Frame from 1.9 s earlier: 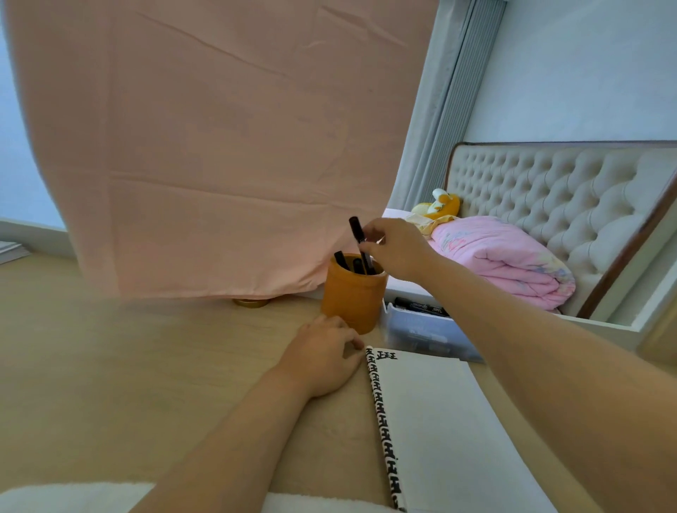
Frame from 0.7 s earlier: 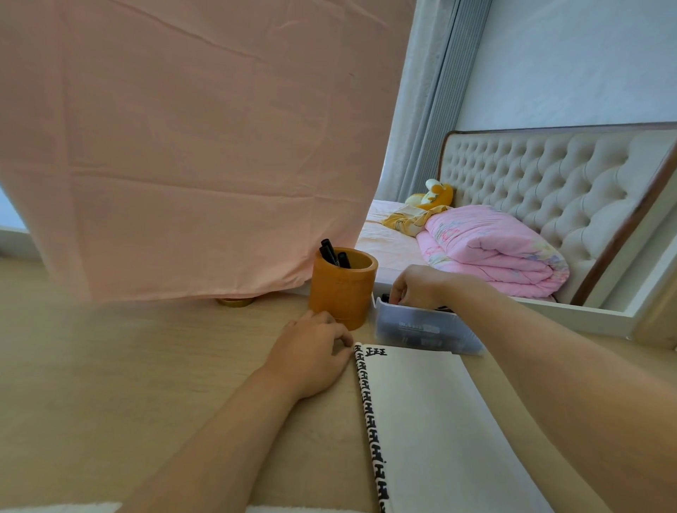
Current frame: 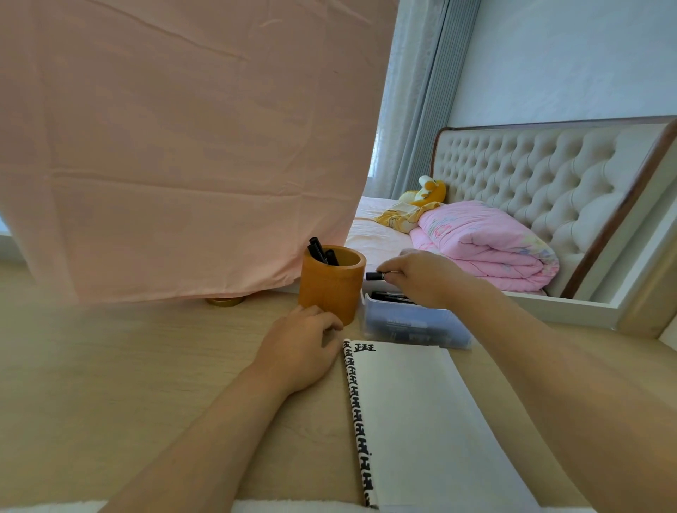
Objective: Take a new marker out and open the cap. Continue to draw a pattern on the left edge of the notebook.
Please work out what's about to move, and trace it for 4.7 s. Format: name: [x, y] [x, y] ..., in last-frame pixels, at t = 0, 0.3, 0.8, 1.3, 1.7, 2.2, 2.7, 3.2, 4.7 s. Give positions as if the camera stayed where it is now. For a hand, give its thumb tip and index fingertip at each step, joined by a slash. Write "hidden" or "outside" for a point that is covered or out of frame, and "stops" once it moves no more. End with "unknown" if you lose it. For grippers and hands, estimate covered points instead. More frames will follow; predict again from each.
black marker: [379, 276] [380, 309] [388, 325] [420, 312] [379, 334] [380, 330] [391, 321] [421, 320] [418, 341]
black marker cap: hidden hidden [422, 326] [411, 272] [365, 333] [368, 330] [319, 322] [334, 335] hidden
left hand: [345, 332]/[348, 322] [356, 310]/[357, 286] [359, 320]/[365, 315] [365, 322]/[370, 303] [376, 339]/[382, 320] [366, 327]/[370, 349] [327, 324]/[332, 312] [354, 330]/[357, 320] [373, 362]/[372, 335]
right hand: [385, 271]/[375, 270] [390, 315]/[382, 305] [400, 334]/[396, 320] [407, 287]/[396, 290] [380, 334]/[379, 348] [375, 331]/[371, 327] [400, 316]/[394, 335] [416, 308]/[396, 302] [387, 343]/[397, 349]

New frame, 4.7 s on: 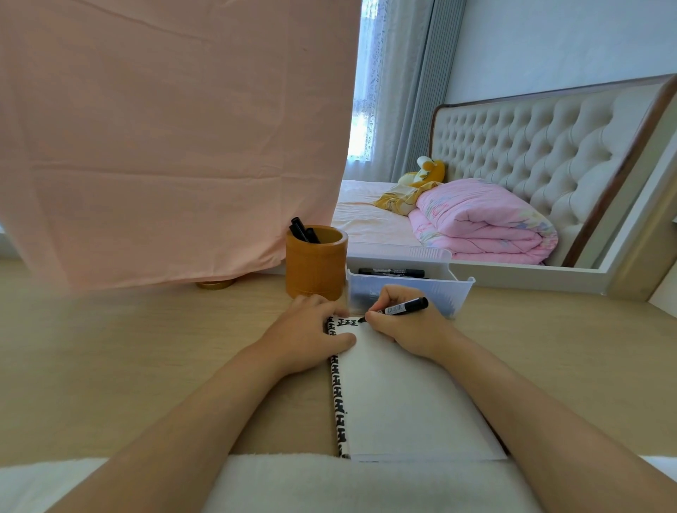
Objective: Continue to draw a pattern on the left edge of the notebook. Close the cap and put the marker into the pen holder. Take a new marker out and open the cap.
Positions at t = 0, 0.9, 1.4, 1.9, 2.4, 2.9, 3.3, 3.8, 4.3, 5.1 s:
black marker: [397, 310] [398, 309] [410, 303] [388, 295] [359, 298] [364, 304] [366, 291] [353, 291] [355, 247] [302, 230]
black marker cap: hidden hidden hidden [309, 319] [318, 295] [335, 300] [343, 291] [338, 289] [345, 231] hidden
left hand: [354, 332]/[355, 308] [354, 332]/[354, 307] [354, 331]/[354, 306] [311, 317]/[324, 307] [322, 299]/[332, 287] [338, 301]/[350, 297] [343, 291]/[351, 293] [351, 293]/[356, 287] [325, 317]/[323, 306] [325, 313]/[323, 305]
right hand: [368, 314]/[376, 319] [368, 314]/[376, 318] [378, 306]/[384, 310] [375, 299]/[350, 286] [361, 306]/[357, 291] [358, 308]/[350, 298] [357, 293]/[351, 287] [361, 281]/[357, 301] [356, 244]/[349, 239] [333, 222]/[322, 215]

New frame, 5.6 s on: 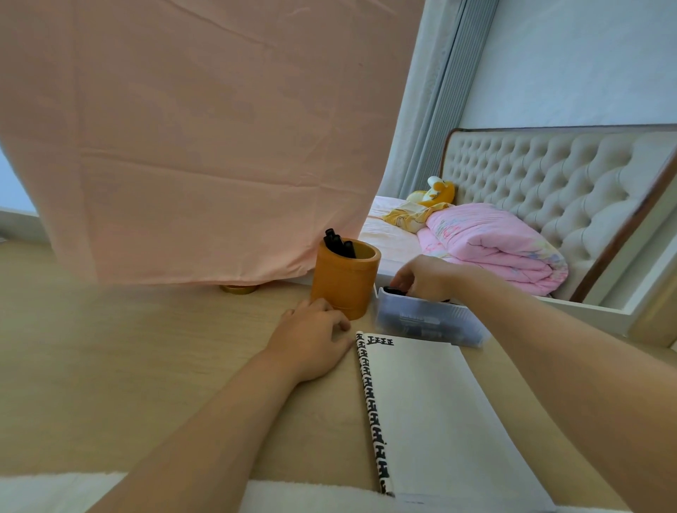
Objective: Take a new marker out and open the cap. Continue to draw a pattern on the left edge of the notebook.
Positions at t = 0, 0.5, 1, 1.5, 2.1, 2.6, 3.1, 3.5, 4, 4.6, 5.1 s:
black marker: [398, 292] [392, 291] [401, 245] [420, 279] [396, 309] [399, 324] [399, 324] [398, 327] [411, 311] [454, 314] [445, 329]
black marker cap: hidden hidden hidden [393, 284] [359, 316] [379, 320] [385, 321] [385, 325] [338, 329] hidden hidden
left hand: [358, 331]/[353, 321] [358, 332]/[353, 321] [355, 315]/[358, 298] [370, 303]/[369, 260] [377, 318]/[381, 307] [388, 324]/[392, 309] [389, 322]/[389, 327] [388, 325]/[388, 324] [350, 330]/[351, 324] [386, 348]/[383, 324] [388, 354]/[384, 326]
right hand: [411, 295]/[390, 288] [404, 295]/[393, 292] [401, 246]/[392, 239] [453, 274]/[440, 261] [437, 301]/[423, 291] [404, 321]/[395, 329] [399, 325]/[399, 325] [400, 322]/[398, 333] [427, 305]/[405, 297] [429, 313]/[423, 321] [414, 332]/[422, 337]

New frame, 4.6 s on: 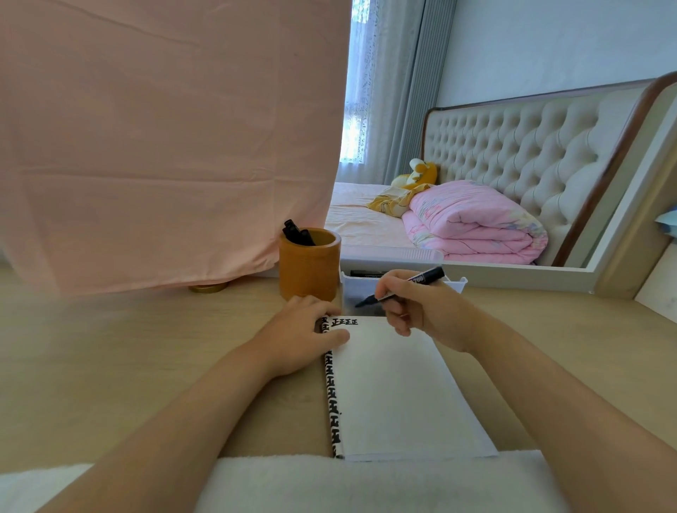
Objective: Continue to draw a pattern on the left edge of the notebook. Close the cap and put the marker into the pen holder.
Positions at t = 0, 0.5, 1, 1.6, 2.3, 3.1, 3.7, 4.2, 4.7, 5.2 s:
black marker: [402, 287] [402, 303] [396, 309] [397, 312] [400, 311] [390, 300] [352, 299] [361, 302] [363, 310] [355, 301]
black marker cap: hidden hidden hidden hidden hidden [313, 319] [308, 296] [328, 299] [335, 299] [343, 300]
left hand: [347, 327]/[346, 306] [350, 332]/[347, 307] [351, 334]/[346, 308] [351, 335]/[345, 308] [351, 334]/[347, 309] [314, 296]/[321, 283] [309, 298]/[317, 290] [329, 301]/[340, 293] [347, 305]/[351, 317] [344, 303]/[355, 294]
right hand: [379, 288]/[373, 297] [374, 309]/[380, 313] [366, 314]/[379, 318] [367, 318]/[379, 320] [364, 317]/[377, 321] [367, 306]/[347, 297] [357, 304]/[350, 291] [358, 299]/[348, 294] [355, 313]/[356, 314] [351, 302]/[359, 316]

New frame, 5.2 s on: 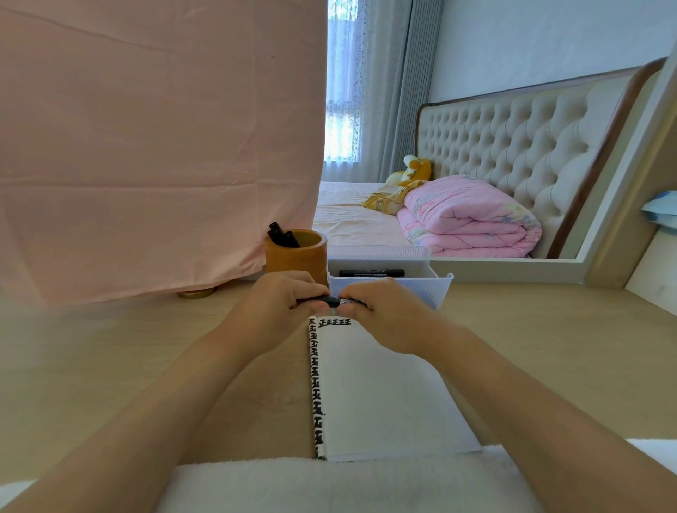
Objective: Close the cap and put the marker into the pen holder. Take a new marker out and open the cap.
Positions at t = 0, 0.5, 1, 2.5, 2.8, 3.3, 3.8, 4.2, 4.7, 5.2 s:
black marker: [338, 301] [333, 289] [296, 204] [282, 227] [282, 227] [287, 222] [298, 230] stops
black marker cap: [327, 300] [324, 285] [297, 179] hidden hidden hidden hidden hidden hidden hidden
black marker: hidden hidden hidden [349, 251] [335, 269] [334, 312] [333, 309] [333, 305] [315, 295] [345, 279]
left hand: [328, 304]/[339, 294] [304, 307]/[305, 296] [307, 317]/[304, 311] [303, 313]/[305, 303] [284, 273]/[284, 263] [318, 225]/[286, 197] [309, 223]/[309, 236] [310, 232]/[320, 228] [315, 301]/[324, 288] [311, 282]/[317, 272]
right hand: [335, 302]/[343, 316] [343, 288]/[335, 288] [296, 195]/[296, 188] [355, 249]/[346, 245] [343, 264]/[332, 272] [342, 304]/[337, 316] [341, 304]/[336, 314] [342, 314]/[324, 305] [328, 300]/[332, 292] [332, 264]/[328, 279]

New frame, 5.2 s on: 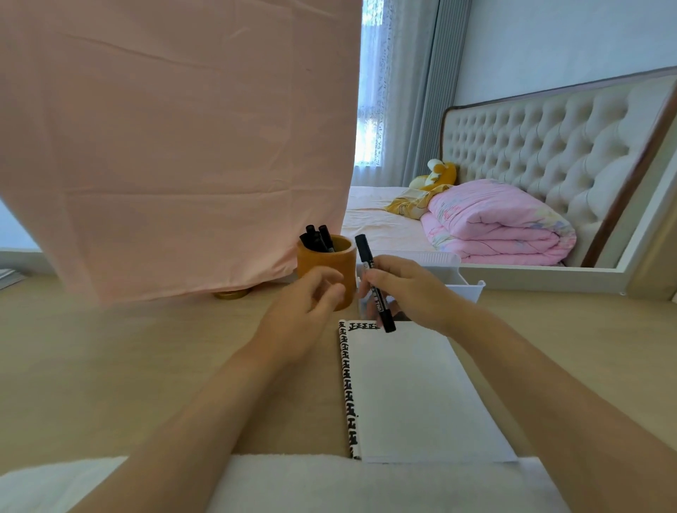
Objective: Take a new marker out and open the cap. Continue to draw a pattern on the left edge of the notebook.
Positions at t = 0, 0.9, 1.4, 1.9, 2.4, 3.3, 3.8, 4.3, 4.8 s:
black marker: [377, 285] [370, 309] [371, 311] [375, 295] [399, 303] [423, 310] [417, 313] [416, 313] [422, 312]
black marker cap: [364, 248] [354, 308] [348, 311] [317, 317] [323, 325] hidden hidden hidden hidden
left hand: [344, 286]/[349, 277] [351, 305]/[357, 305] [348, 307]/[355, 311] [324, 318]/[327, 309] [347, 315]/[343, 299] [362, 337]/[357, 313] stops
right hand: [364, 269]/[360, 284] [374, 309]/[370, 307] [371, 308]/[364, 307] [391, 295]/[371, 275] [419, 317]/[375, 287] [391, 317]/[401, 322] stops

